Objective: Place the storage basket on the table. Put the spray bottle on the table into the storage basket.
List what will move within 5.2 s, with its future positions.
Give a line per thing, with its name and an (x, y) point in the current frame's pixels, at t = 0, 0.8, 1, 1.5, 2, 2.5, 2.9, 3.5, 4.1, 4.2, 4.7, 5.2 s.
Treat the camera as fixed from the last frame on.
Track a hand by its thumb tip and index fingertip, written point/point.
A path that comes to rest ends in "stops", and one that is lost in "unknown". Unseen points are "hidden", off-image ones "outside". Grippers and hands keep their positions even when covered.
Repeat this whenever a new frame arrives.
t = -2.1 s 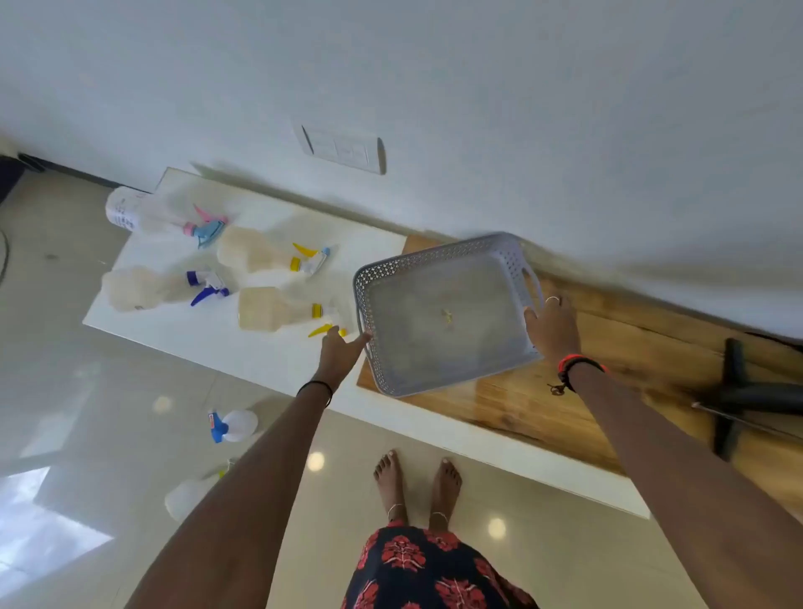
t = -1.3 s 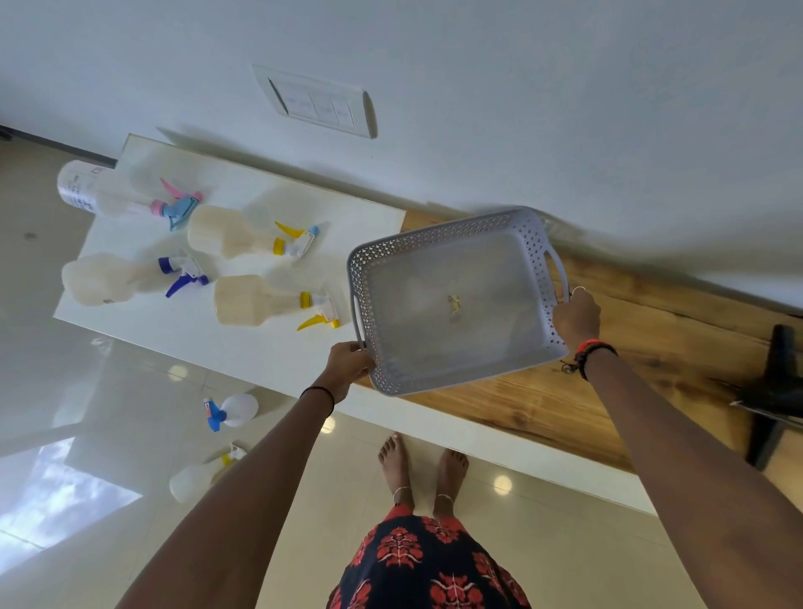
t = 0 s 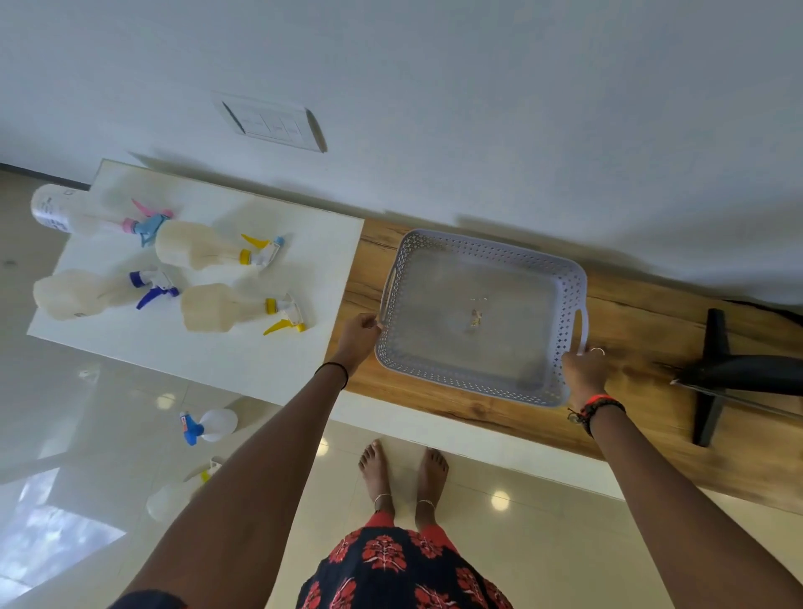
spray bottle with yellow trigger and yellow nozzle: (232, 308) (232, 308) (232, 308) (237, 308) (256, 294) (338, 274) (426, 269) (438, 268) (431, 256) stops
left hand: (378, 326)/(376, 319) (227, 323)/(213, 298) (213, 332)/(192, 285) (220, 334)/(208, 280) (238, 330)/(218, 279) (320, 310)/(301, 249) (422, 297)/(400, 246) (431, 289)/(418, 245) (424, 274)/(412, 232) (422, 275)/(408, 232) (381, 296)/(367, 253) (201, 285)/(184, 249)
right hand: (573, 359)/(580, 355) (352, 327)/(345, 327) (287, 340)/(279, 335) (246, 329)/(246, 324) (259, 299)/(253, 306) (349, 287)/(348, 272) (436, 278)/(446, 268) (449, 274)/(456, 271) (440, 273)/(449, 267) (440, 273)/(447, 268) (446, 306)/(441, 306) (290, 293)/(281, 301)

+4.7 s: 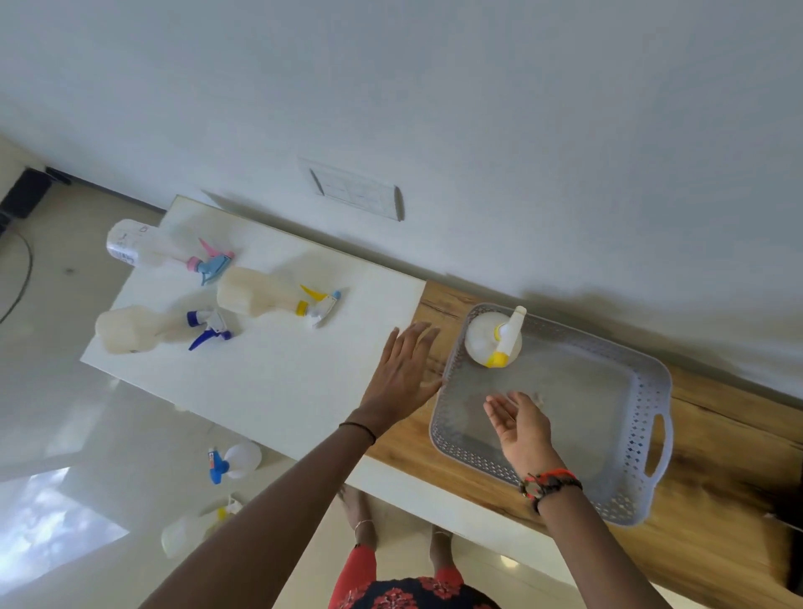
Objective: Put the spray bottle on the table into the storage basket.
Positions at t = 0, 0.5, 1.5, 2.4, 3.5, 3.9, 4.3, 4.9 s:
spray bottle with yellow trigger and light blue nozzle: (266, 295) (266, 295) (284, 297) (426, 426) (540, 418) (540, 419) (551, 381) (546, 352)
left hand: (445, 378)/(434, 330) (259, 342)/(248, 304) (273, 335)/(257, 285) (405, 474)/(396, 395) (537, 458)/(521, 395) (501, 427)/(512, 400) (527, 415)/(522, 383) (531, 401)/(523, 367)
right hand: (511, 394)/(505, 392) (348, 361)/(338, 369) (281, 335)/(292, 318) (444, 427)/(440, 415) (571, 411)/(566, 395) (568, 440)/(553, 442) (576, 401)/(575, 390) (572, 376)/(572, 362)

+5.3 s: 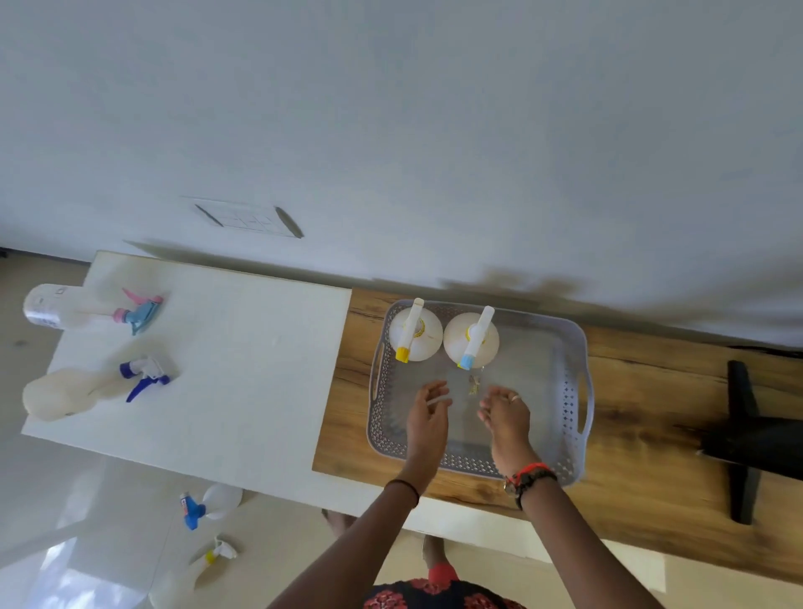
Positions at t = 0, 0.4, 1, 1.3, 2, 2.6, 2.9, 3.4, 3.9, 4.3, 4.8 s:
spray bottle with dark blue trigger: (85, 389) (85, 389) (85, 389) (85, 389) (116, 394) (255, 421) (382, 432) (512, 408) (528, 377) (528, 376) (525, 369)
left hand: (445, 405)/(446, 386) (313, 441)/(320, 427) (67, 431)/(57, 404) (79, 420)/(51, 365) (124, 429)/(99, 386) (266, 466)/(238, 390) (382, 480)/(352, 401) (515, 449)/(483, 387) (521, 410)/(498, 356) (525, 407)/(497, 361) (517, 408)/(495, 384)
right hand: (486, 399)/(484, 391) (394, 423)/(386, 414) (147, 429)/(144, 425) (99, 415)/(113, 409) (119, 404)/(126, 398) (285, 421)/(286, 415) (403, 438)/(401, 433) (538, 414)/(540, 403) (541, 391)/(553, 376) (546, 386)/(542, 383) (544, 381)/(539, 378)

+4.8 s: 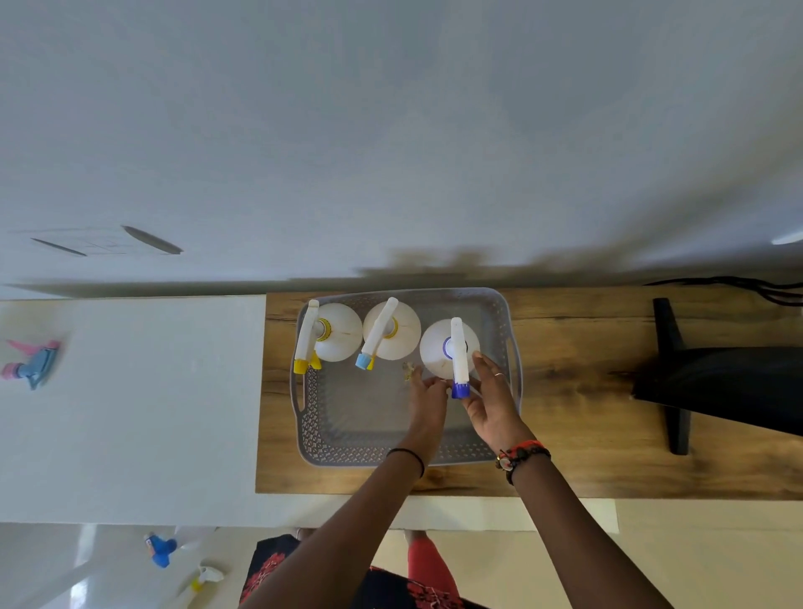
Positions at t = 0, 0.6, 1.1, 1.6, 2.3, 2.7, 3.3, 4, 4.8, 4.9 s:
spray bottle with dark blue trigger: (450, 349) (451, 325) stops
spray bottle with pink and light blue head: (14, 369) (14, 369) (14, 369) (14, 369) (14, 369) (14, 369) (20, 363) (135, 416) (337, 424) (350, 417)
left hand: (449, 390)/(429, 368) (441, 372)/(453, 348) (406, 394)/(412, 376) (222, 451)/(237, 429) outside outside outside (96, 476)/(60, 421) (328, 484)/(297, 416) (337, 476)/(310, 414)
right hand: (472, 357)/(470, 354) (470, 344)/(471, 339) (445, 383)/(440, 378) (292, 403)/(285, 406) outside outside outside/(0, 393) (109, 422)/(110, 400) (341, 410)/(336, 408) (354, 401)/(348, 400)

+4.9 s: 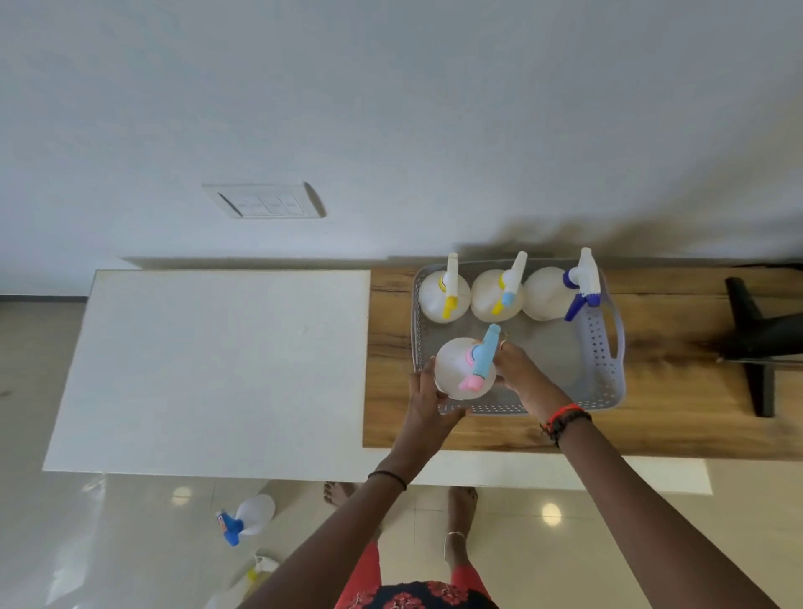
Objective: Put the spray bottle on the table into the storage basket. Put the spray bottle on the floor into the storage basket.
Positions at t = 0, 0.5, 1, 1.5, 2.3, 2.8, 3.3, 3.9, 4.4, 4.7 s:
spray bottle with pink and light blue head: (468, 367) (462, 368) (458, 368) (452, 357) stops
spray bottle with white head and yellow collar: (238, 588) (238, 588) (238, 588) (238, 588) (238, 588) (238, 588) (238, 588) (233, 597) (227, 595) outside
left hand: (467, 413)/(437, 359) (455, 397)/(446, 369) (455, 392)/(454, 370) (452, 389)/(449, 362) (333, 469)/(338, 456) outside outside outside/(209, 599) outside/(206, 602) outside
right hand: (479, 347)/(471, 349) (465, 347)/(460, 348) (478, 366)/(473, 360) (474, 359)/(468, 355) (430, 430)/(426, 430) (292, 578)/(285, 587) outside (236, 603)/(236, 608) outside outside

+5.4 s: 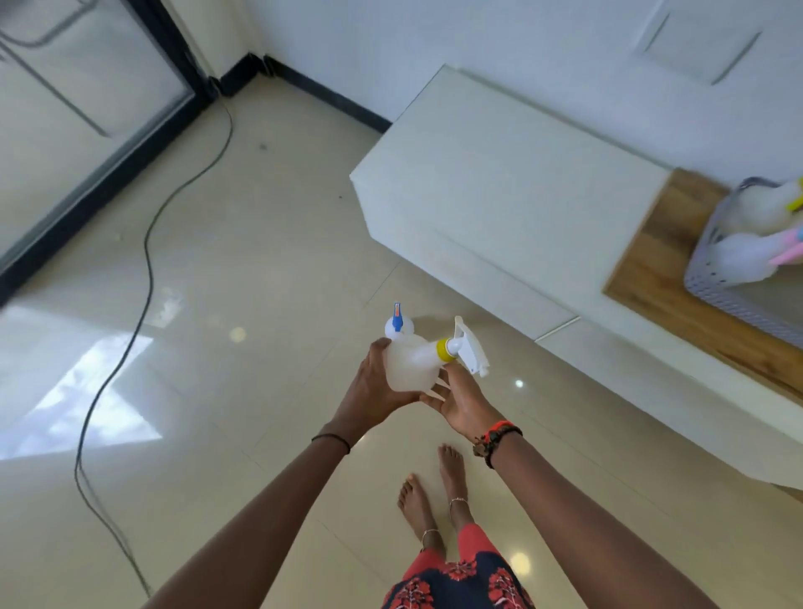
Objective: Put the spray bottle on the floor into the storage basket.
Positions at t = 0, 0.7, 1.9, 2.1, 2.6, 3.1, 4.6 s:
spray bottle with white head and yellow collar: (422, 360) (620, 335) outside outside outside outside outside
left hand: (427, 396)/(396, 349) (623, 378)/(584, 318) outside outside outside/(784, 286) (787, 306)/(776, 305) (547, 311)/(545, 321)
right hand: (433, 351)/(425, 351) (639, 337)/(635, 331) outside outside outside outside (633, 319)/(629, 321)

